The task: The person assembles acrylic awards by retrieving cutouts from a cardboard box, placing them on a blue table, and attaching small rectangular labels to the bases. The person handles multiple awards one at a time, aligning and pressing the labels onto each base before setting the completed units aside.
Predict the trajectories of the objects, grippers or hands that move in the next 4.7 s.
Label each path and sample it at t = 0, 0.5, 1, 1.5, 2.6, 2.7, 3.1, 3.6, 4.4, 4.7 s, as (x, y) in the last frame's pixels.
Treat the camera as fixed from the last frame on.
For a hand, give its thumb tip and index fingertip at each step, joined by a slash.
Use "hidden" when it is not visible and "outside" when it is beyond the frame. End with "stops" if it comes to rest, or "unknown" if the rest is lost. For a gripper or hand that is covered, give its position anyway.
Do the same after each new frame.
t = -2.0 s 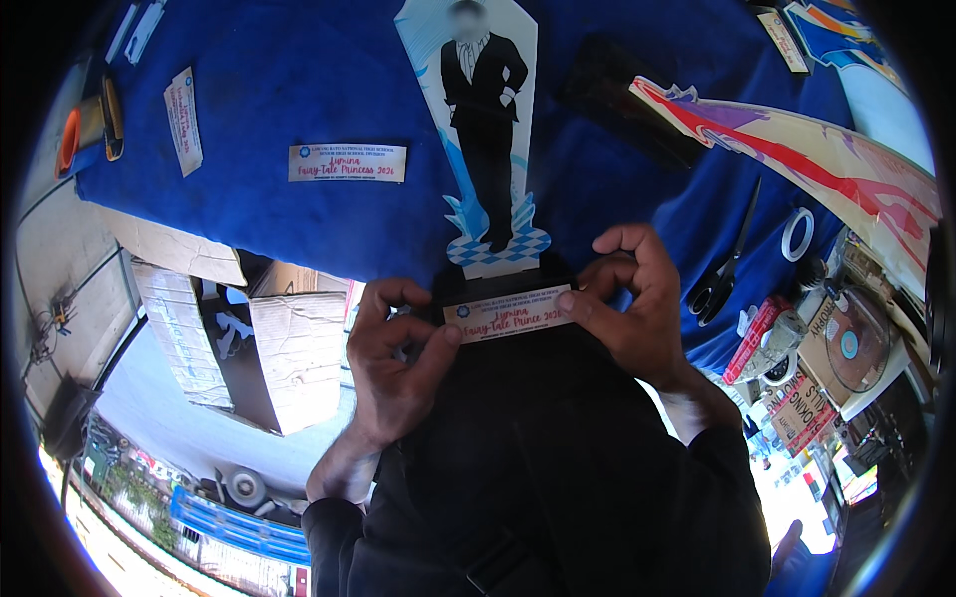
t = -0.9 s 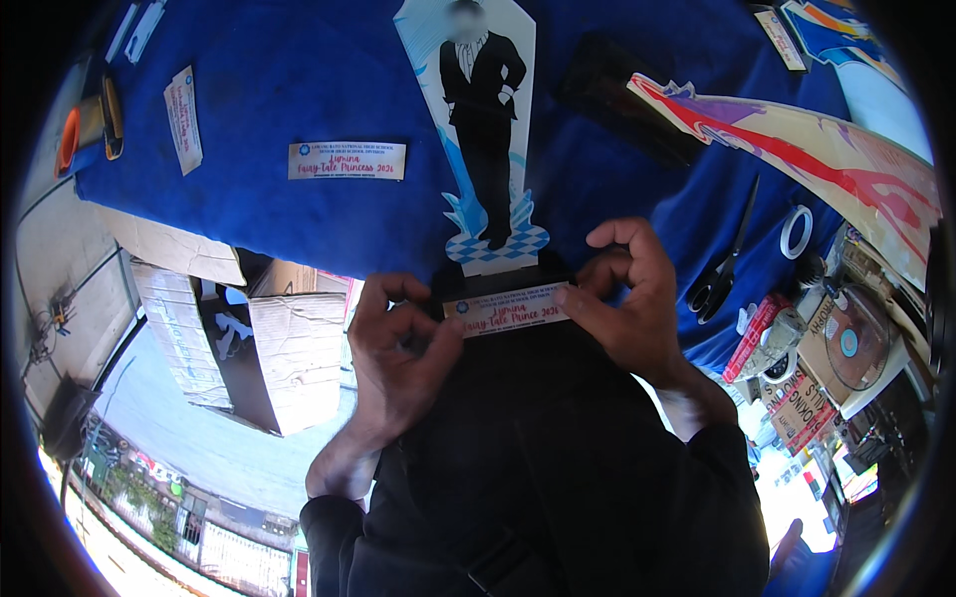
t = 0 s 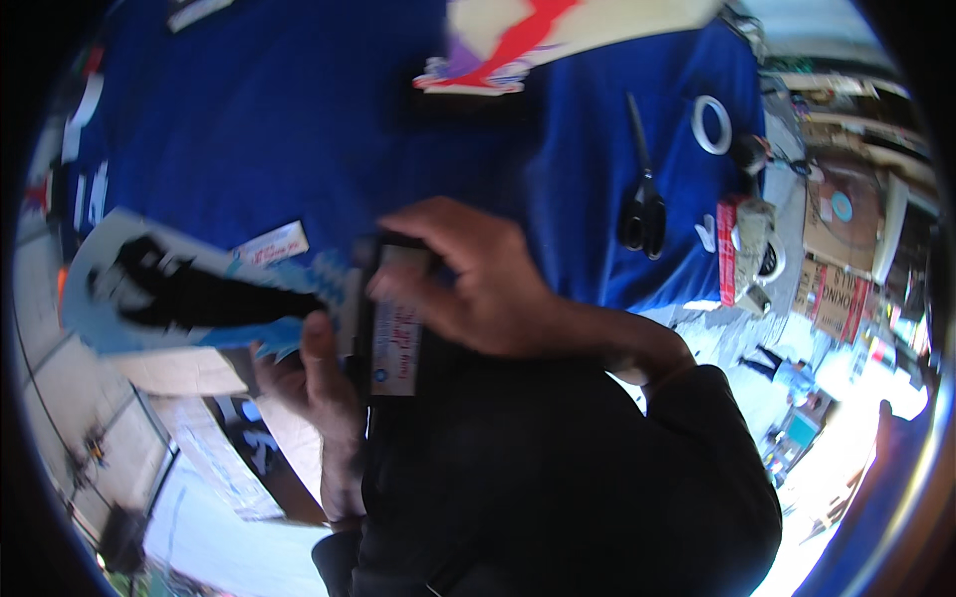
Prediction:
acrylic award with man in black suit: (239, 303) (209, 327) (152, 318) (47, 237) outside outside outside stops
Fairy-Tale Prince label: (396, 331) (383, 332) (374, 305) (388, 388) outside outside stops
acrylic award with red woman silhouette: (505, 48) (505, 48) (505, 48) (505, 48) (505, 48) (505, 48) (503, 46) (371, 148) (308, 146) (308, 146)
Fairy-Tale Princess label: (272, 245) (272, 245) (272, 245) (272, 245) (272, 245) (272, 245) (272, 245) (279, 258) (357, 321) (354, 317)
left hand: (310, 315)/(283, 300) (264, 328)/(250, 314) (261, 313)/(252, 310) (337, 337)/(283, 299) (309, 171)/(283, 120) (276, 186)/(262, 144) (263, 255)/(248, 222) (288, 263)/(269, 239) (358, 289)/(346, 257) (345, 277)/(340, 245)
right hand: (385, 313)/(392, 223) (354, 321)/(343, 187) (357, 253)/(357, 194) (347, 351)/(289, 239) outside outside (486, 99)/(474, 77) (416, 166)/(416, 147) (385, 255)/(354, 252) (390, 252)/(336, 236)

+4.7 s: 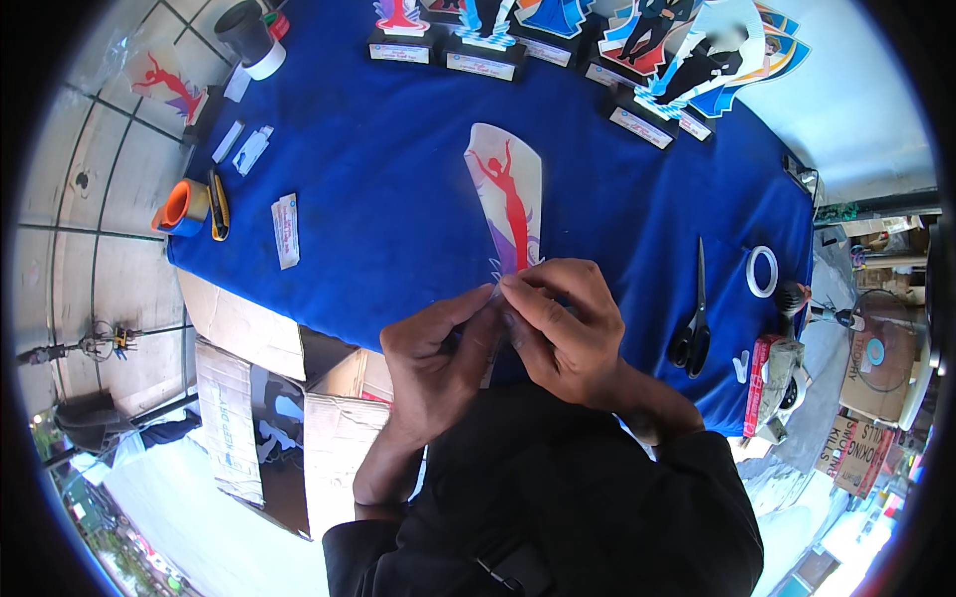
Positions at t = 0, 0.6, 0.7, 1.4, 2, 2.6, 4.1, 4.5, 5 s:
Fairy-Tale Princess label: (493, 336) (499, 343) (499, 343) (498, 350) (500, 355) (543, 325) (537, 333) stops
white label backing paper: hidden hidden hidden hidden hidden (463, 400) (485, 409) stops
left hand: (489, 311)/(493, 290) (484, 307)/(491, 287) (483, 307)/(491, 287) (487, 322)/(491, 295) (487, 322)/(493, 310) (449, 353)/(446, 353) (493, 368)/(484, 381) stops
right hand: (519, 308)/(505, 280) (517, 310)/(504, 283) (516, 309)/(503, 283) (519, 314)/(499, 293) (514, 331)/(512, 327) (588, 332)/(594, 326) (578, 345)/(593, 297) stops

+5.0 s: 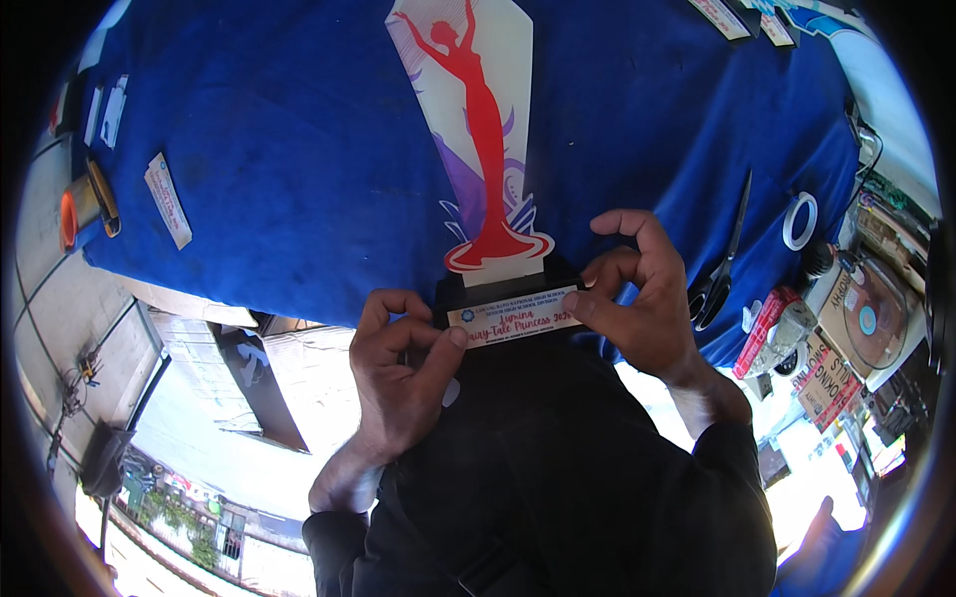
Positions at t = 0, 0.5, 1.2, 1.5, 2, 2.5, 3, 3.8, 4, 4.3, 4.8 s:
acrylic award with red woman silhouette: (487, 149) (486, 153) (438, 210) (305, 282) (154, 341) (349, 40) hidden hidden hidden hidden hidden
Fairy-Tale Princess label: (514, 316) (514, 316) (509, 319) (541, 302) (486, 305) (524, 259) outside outside outside outside hidden
white label backing paper: (450, 393) (450, 389) (427, 354) hidden hidden hidden (348, 322) (310, 405) (274, 402) hidden hidden
left hand: (458, 334)/(448, 345) (457, 330)/(445, 346) (468, 267)/(463, 264) (457, 258)/(453, 248) (362, 239)/(376, 241) (457, 195)/(425, 180) (312, 216)/(280, 198) (256, 406)/(288, 379) (249, 418)/(264, 383) (237, 367)/(247, 352) (300, 405)/(304, 404)
right hand: (572, 298)/(595, 227) (572, 295)/(593, 227) (535, 290)/(566, 246) (522, 256)/(573, 188) (483, 281)/(569, 125) (521, 186)/(559, 77) outside (394, 111)/(389, 87) (324, 328)/(303, 315) (305, 370)/(292, 362) (278, 353)/(276, 345)

